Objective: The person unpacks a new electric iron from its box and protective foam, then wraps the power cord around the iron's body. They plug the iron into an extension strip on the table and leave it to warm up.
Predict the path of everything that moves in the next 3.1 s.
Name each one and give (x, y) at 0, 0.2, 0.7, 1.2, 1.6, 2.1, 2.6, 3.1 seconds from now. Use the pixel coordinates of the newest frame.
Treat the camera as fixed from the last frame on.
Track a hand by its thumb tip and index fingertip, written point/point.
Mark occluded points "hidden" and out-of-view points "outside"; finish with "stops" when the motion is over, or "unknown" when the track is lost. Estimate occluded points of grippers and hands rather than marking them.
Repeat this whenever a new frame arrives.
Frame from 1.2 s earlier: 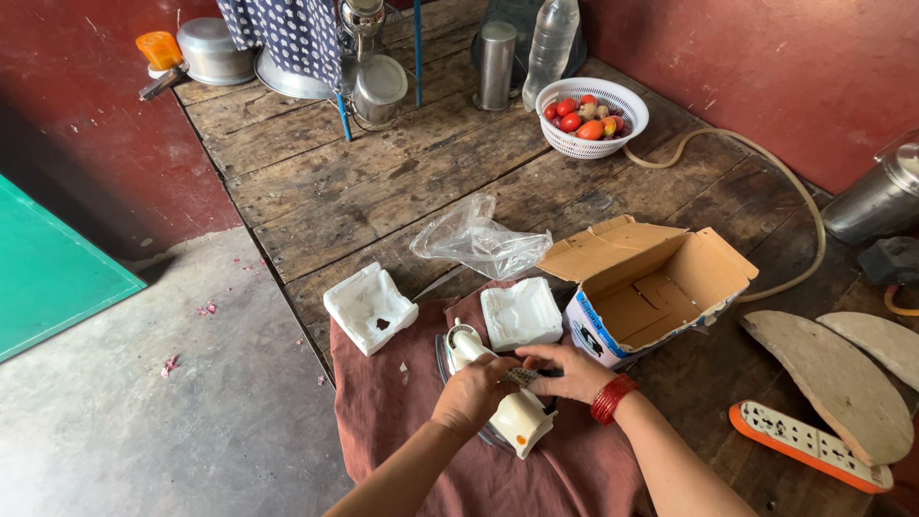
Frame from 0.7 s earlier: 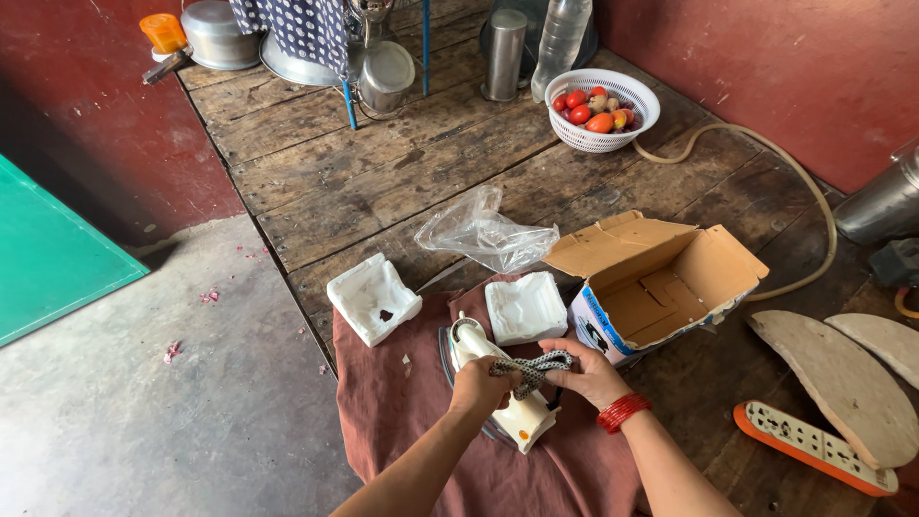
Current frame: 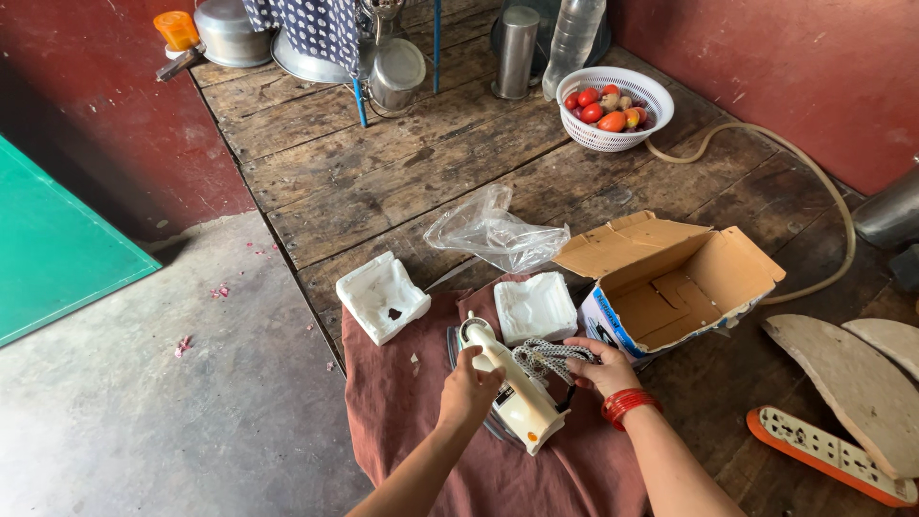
black-and-white braided power cord: (549, 358) (547, 355) (547, 356) (550, 349) (536, 353) (514, 374) (503, 382) (500, 384)
left hand: (503, 367)/(478, 348) (503, 386)/(496, 359) (512, 364)/(521, 347) (539, 358)/(521, 342) (526, 359)/(516, 340) (493, 385)/(489, 375) (494, 391)/(476, 381) (492, 394)/(472, 388)
right hand: (569, 362)/(566, 344) (568, 363)/(567, 346) (565, 361)/(562, 345) (564, 343)/(549, 347) (550, 344)/(539, 354) (531, 354)/(526, 365) (528, 366)/(512, 346) (516, 357)/(515, 341)

